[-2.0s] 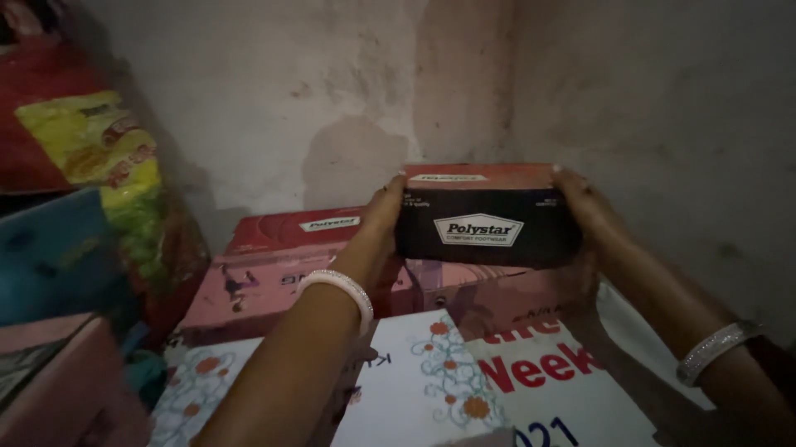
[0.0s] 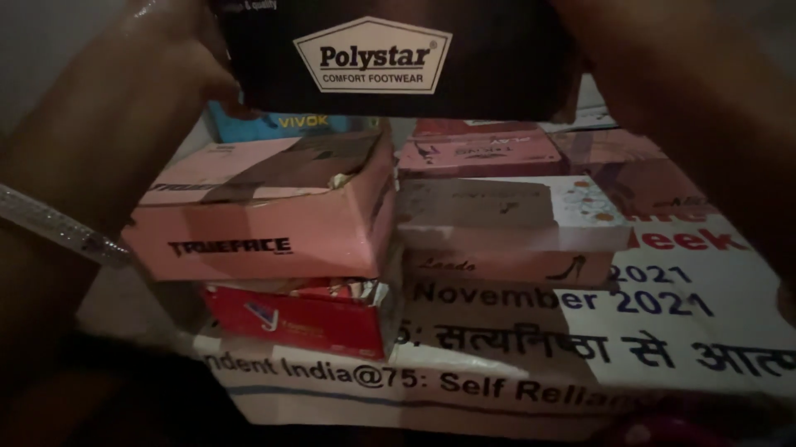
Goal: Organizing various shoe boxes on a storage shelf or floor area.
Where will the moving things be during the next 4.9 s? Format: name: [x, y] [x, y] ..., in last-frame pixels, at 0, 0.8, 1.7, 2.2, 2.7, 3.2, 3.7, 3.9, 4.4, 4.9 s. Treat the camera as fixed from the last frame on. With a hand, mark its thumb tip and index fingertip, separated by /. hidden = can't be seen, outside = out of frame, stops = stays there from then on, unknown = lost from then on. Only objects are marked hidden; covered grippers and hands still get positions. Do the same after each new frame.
worn black and red Polystar shoe box with salmon top: [396, 52] [246, 110] [212, 123] [183, 118] [233, 118] stops
shoe box with white floral Kushan lid: [504, 223] [504, 223] [504, 223] [504, 223] [504, 223] [501, 222] [501, 211] [500, 208] [504, 213] [519, 229]
left hand: [226, 94]/[241, 90] [56, 131]/[51, 32] [41, 28]/outside [408, 80]/outside [507, 222]/[511, 154] [490, 249]/[512, 201] [492, 237]/[507, 200] [494, 235]/[504, 198] [556, 266]/[527, 208] [541, 189]/[526, 185]
right hand: outside [328, 65]/[366, 13] [264, 104]/[350, 1] [384, 117]/[400, 8] [513, 196]/[506, 157] [566, 275]/[525, 205] [575, 266]/[524, 201] [576, 261]/[523, 198] [581, 272]/[541, 201] [599, 197]/[548, 175]

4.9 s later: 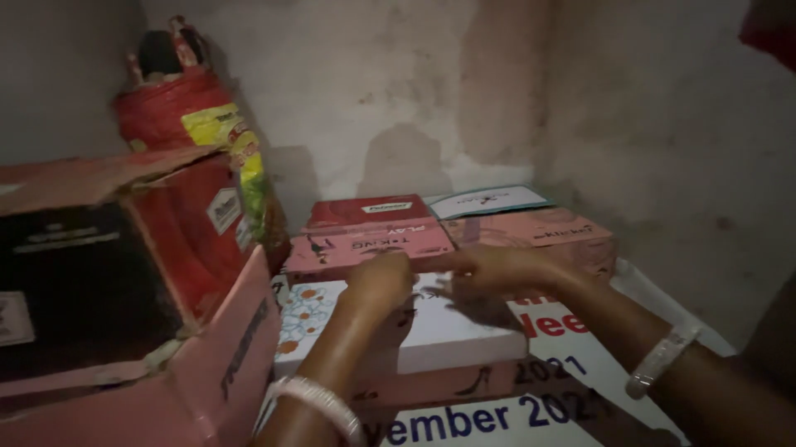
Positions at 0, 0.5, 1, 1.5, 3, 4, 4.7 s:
shoe box with white floral Kushan lid: [400, 329] [405, 327] [397, 326] [397, 326] [403, 324] [445, 341] [472, 361]
left hand: [416, 287]/[405, 282] [404, 285]/[396, 283] [475, 276]/[466, 260] [500, 272]/[496, 271] [461, 268]/[444, 280] [446, 282]/[418, 285] [472, 304]/[441, 302]
right hand: [455, 299]/[413, 279] [432, 282]/[412, 261] [485, 261]/[482, 255] [507, 267]/[513, 254] [475, 278]/[477, 269] [487, 298]/[499, 288] [515, 320]/[527, 314]

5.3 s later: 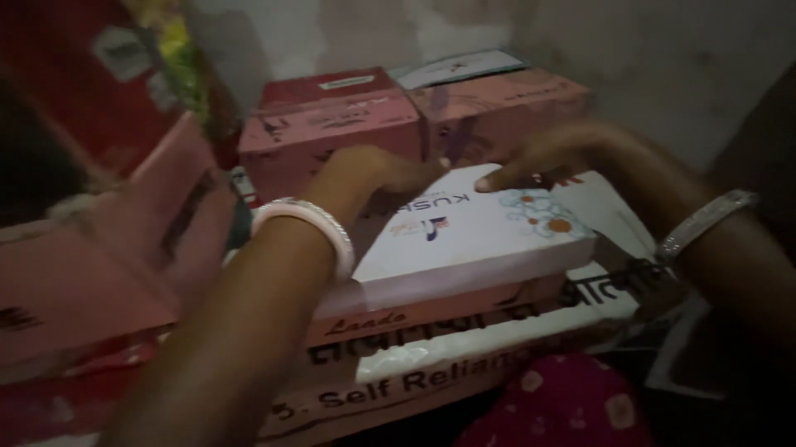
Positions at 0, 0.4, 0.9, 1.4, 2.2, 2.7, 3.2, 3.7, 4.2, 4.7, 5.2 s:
shoe box with white floral Kushan lid: [429, 242] [409, 243] stops
pink Klicker shoe box: [500, 112] [500, 112] [502, 119] [493, 125] [518, 122] [524, 130] [525, 141] [543, 149] [562, 142] [517, 127] [517, 127]
pink T-King shoe box: [330, 137] [330, 137] [330, 137] [330, 137] [330, 137] [330, 137] [330, 137] [330, 137] [330, 137] [330, 137] [310, 142]
left hand: [449, 169]/[402, 192] [459, 157]/[438, 162] [469, 144]/[465, 133] [457, 144]/[449, 143] [471, 132]/[462, 138] [448, 131]/[436, 133] [443, 152]/[443, 148] [475, 171]/[467, 154] [510, 168]/[519, 157] [473, 141]/[465, 147] [338, 125]/[332, 127]
right hand: [480, 190]/[495, 184] [495, 154]/[496, 147] [511, 128]/[514, 122] [552, 107]/[573, 94] [570, 117]/[588, 119] [588, 116]/[615, 122] [545, 120]/[565, 118] [565, 135]/[610, 143] [589, 129]/[610, 126] [491, 139]/[511, 129] [396, 126]/[403, 124]

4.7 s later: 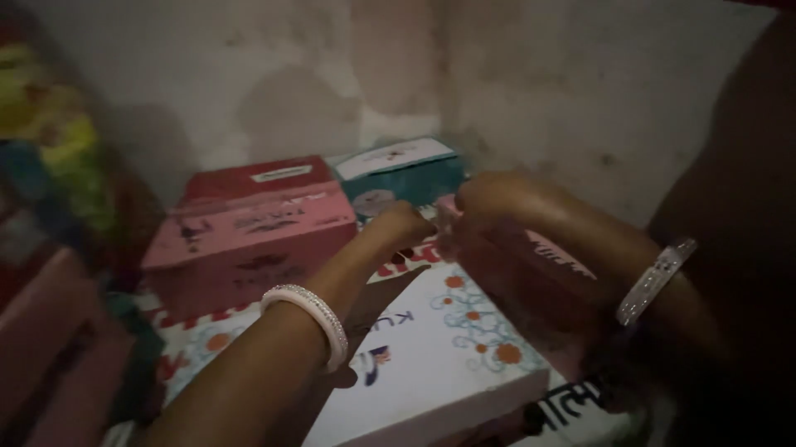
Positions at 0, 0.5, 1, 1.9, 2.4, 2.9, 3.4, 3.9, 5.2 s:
pink T-King shoe box: [252, 248] [250, 248] [246, 256] [301, 258] [309, 257] [313, 257] [312, 262] [318, 269] [327, 261]
black Polystar shoe box with dark red top: [257, 180] [257, 180] [257, 180] [257, 180] [257, 180] [257, 180] [257, 180] [257, 180] [263, 200]
left hand: [434, 233]/[426, 240] [280, 222]/[273, 222] [186, 241]/[142, 249] [203, 273]/[184, 273] [236, 272]/[217, 231] [245, 248]/[237, 248] [253, 252]/[243, 255] [267, 256]/[249, 261] [302, 209]/[300, 203]
right hand: [454, 235]/[472, 220] [348, 222]/[356, 217] [332, 224]/[335, 231] [376, 217]/[390, 229] [351, 234]/[356, 215] [346, 241]/[349, 221] [351, 247]/[360, 229] [368, 248]/[374, 233] [336, 192]/[331, 187]

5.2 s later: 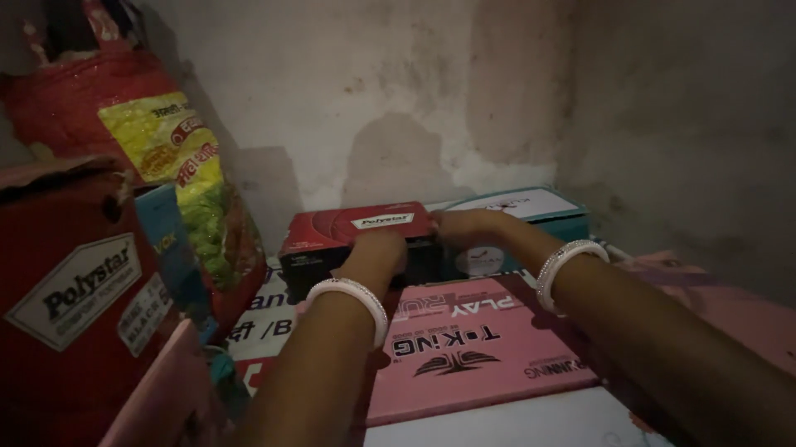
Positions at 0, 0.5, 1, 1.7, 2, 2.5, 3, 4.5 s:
teal Kushan shoe box with white top: [516, 223] [513, 222] [521, 227] [515, 234] [517, 238] [524, 239] [537, 246] [572, 252]
black Polystar shoe box with dark red top: [358, 242] [359, 243] [349, 246] [329, 259] stops
left hand: [398, 257]/[396, 249] [399, 254]/[396, 247] [423, 253]/[428, 231] [411, 260]/[414, 242] [423, 258]/[419, 243] [430, 278]/[438, 258] [461, 283]/[472, 271] [535, 272]/[525, 255]
right hand: [437, 241]/[431, 233] [435, 228]/[439, 235] [449, 233]/[436, 222] [471, 247]/[470, 244] [457, 268]/[460, 260] [498, 263]/[482, 267] [548, 280]/[531, 280] [607, 286]/[597, 271]

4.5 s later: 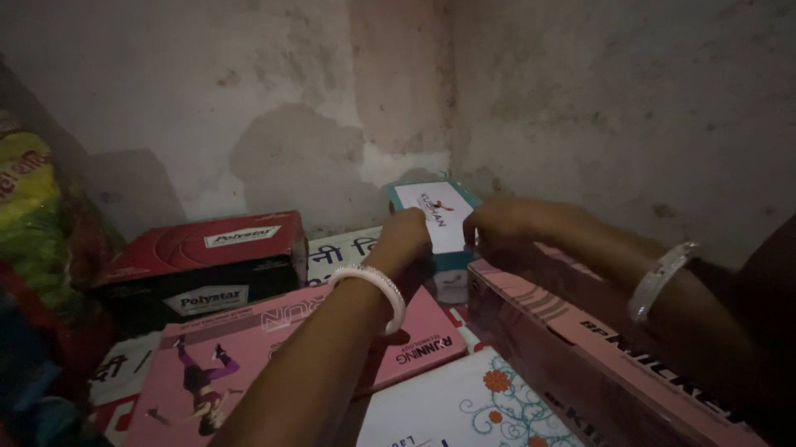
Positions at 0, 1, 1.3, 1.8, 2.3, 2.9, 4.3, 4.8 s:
pink Klicker shoe box: [597, 366] [597, 366] [597, 366] [597, 366] [597, 366] [597, 366] [630, 397] [578, 409]
teal Kushan shoe box with white top: [442, 226] [452, 231] [450, 227] [449, 216] [447, 222] [457, 217] [452, 227] [452, 227]
left hand: [429, 250]/[419, 235] [469, 272]/[434, 244] [473, 268]/[443, 235] [471, 260]/[442, 216] [450, 271]/[428, 222] [454, 266]/[427, 206] [510, 294]/[507, 291] [501, 285]/[496, 280]
right hand: [482, 254]/[475, 242] [529, 249]/[519, 248] [511, 243]/[495, 234] [483, 239]/[477, 236] [508, 236]/[518, 229] [516, 241]/[518, 220] [572, 284]/[552, 261] [561, 317]/[571, 299]

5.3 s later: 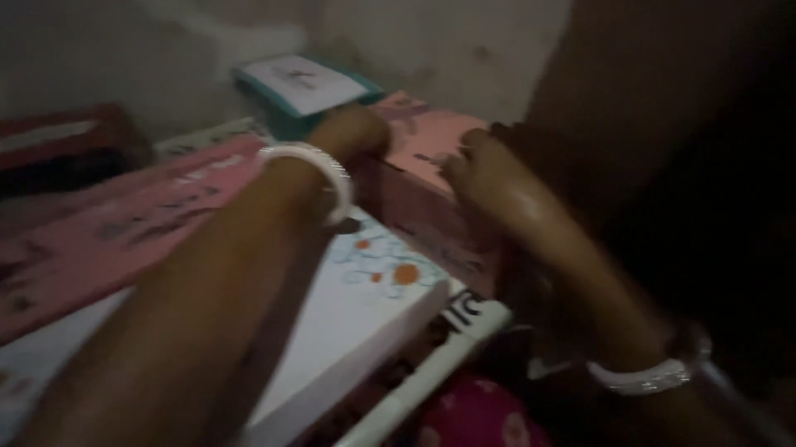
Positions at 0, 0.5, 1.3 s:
pink Klicker shoe box: [429, 180] [463, 171] [425, 94]
left hand: [371, 148]/[373, 140] [375, 131]/[370, 125] [333, 43]/[322, 56]
right hand: [447, 161]/[466, 148] [478, 162]/[503, 192] [430, 161]/[509, 92]

